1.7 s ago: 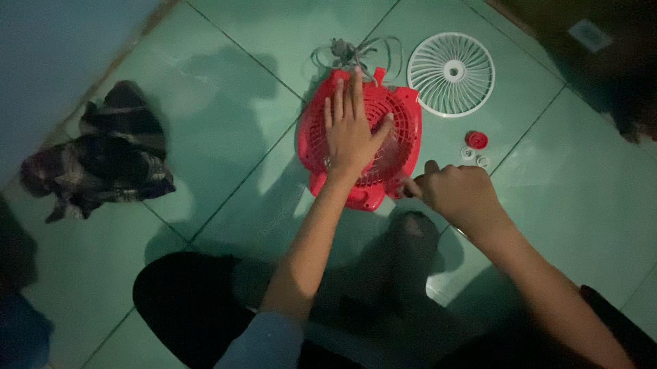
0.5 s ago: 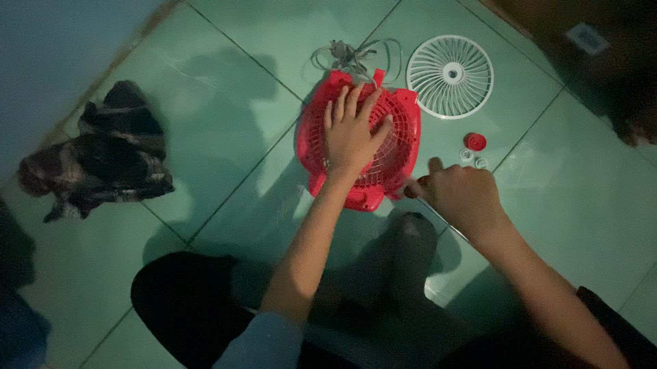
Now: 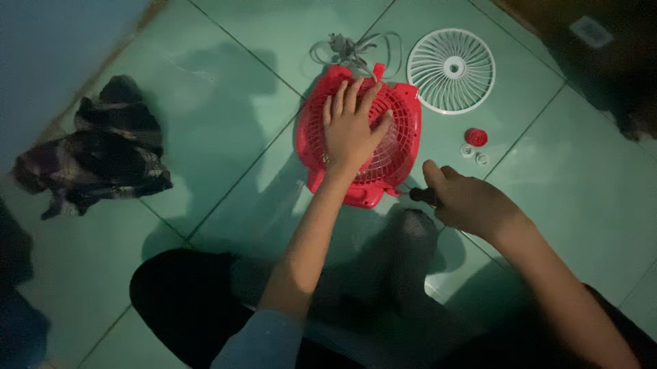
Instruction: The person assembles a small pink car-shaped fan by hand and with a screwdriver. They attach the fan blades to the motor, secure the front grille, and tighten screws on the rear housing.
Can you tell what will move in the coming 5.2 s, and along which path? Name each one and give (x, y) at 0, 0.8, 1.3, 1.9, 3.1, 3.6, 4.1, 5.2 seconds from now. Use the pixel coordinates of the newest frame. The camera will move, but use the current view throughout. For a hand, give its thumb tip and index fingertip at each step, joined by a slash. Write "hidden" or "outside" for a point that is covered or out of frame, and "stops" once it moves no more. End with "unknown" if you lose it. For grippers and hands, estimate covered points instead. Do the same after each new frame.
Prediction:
dark-handled screwdriver: (421, 195) (414, 181) (414, 182) (413, 183) (419, 185) (418, 186) (416, 187) (415, 182)
right hand: (441, 206)/(437, 180) (418, 183)/(441, 172) (410, 188)/(432, 172) (412, 178)/(444, 171) (430, 194)/(421, 167) (428, 194)/(440, 180) (428, 200)/(437, 178) (415, 187)/(432, 165)

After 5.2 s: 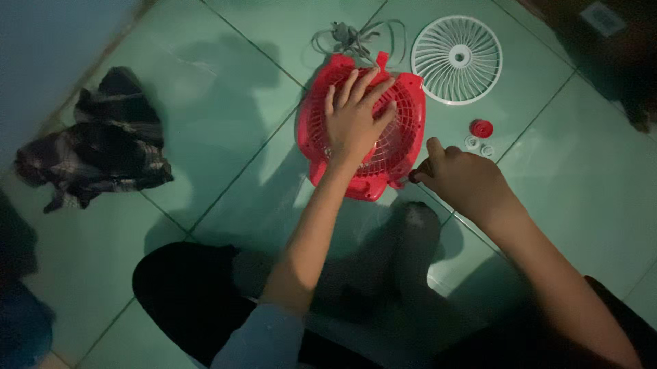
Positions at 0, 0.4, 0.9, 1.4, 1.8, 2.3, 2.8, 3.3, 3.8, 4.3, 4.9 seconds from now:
left hand: (393, 108)/(390, 78) (395, 108)/(383, 63) (391, 109)/(379, 75) (394, 104)/(369, 56) (392, 105)/(369, 61) (393, 103)/(370, 57) (391, 107)/(378, 72) (392, 106)/(376, 63) (391, 106)/(373, 63) (391, 105)/(360, 65) (391, 109)/(376, 72)
right hand: (417, 180)/(434, 157) (427, 192)/(417, 170) (420, 190)/(422, 158) (408, 181)/(427, 160) (400, 177)/(419, 162) (430, 187)/(423, 162) (408, 186)/(428, 170) (416, 185)/(412, 167) (411, 191)/(412, 168) (417, 190)/(428, 163) (418, 191)/(423, 169)

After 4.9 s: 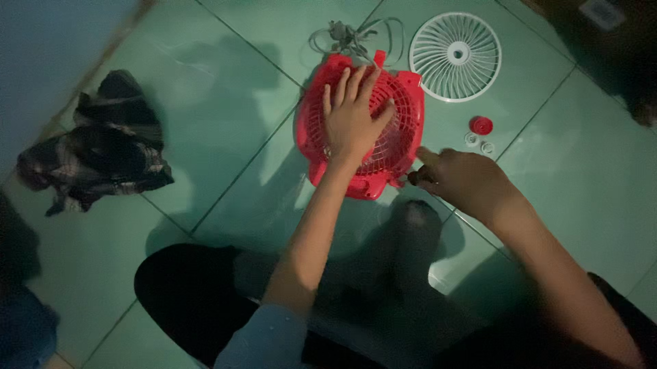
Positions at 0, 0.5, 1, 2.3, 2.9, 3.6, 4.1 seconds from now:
left hand: (391, 106)/(375, 68) (392, 104)/(375, 67) (391, 104)/(367, 56) (392, 107)/(373, 69) (391, 105)/(374, 69) (392, 107)/(367, 69) (390, 105)/(366, 72)
right hand: (419, 188)/(423, 166) (411, 178)/(431, 156) (426, 183)/(435, 162) (427, 193)/(409, 175) (417, 195)/(407, 170) (428, 203)/(410, 175) (420, 189)/(438, 173)

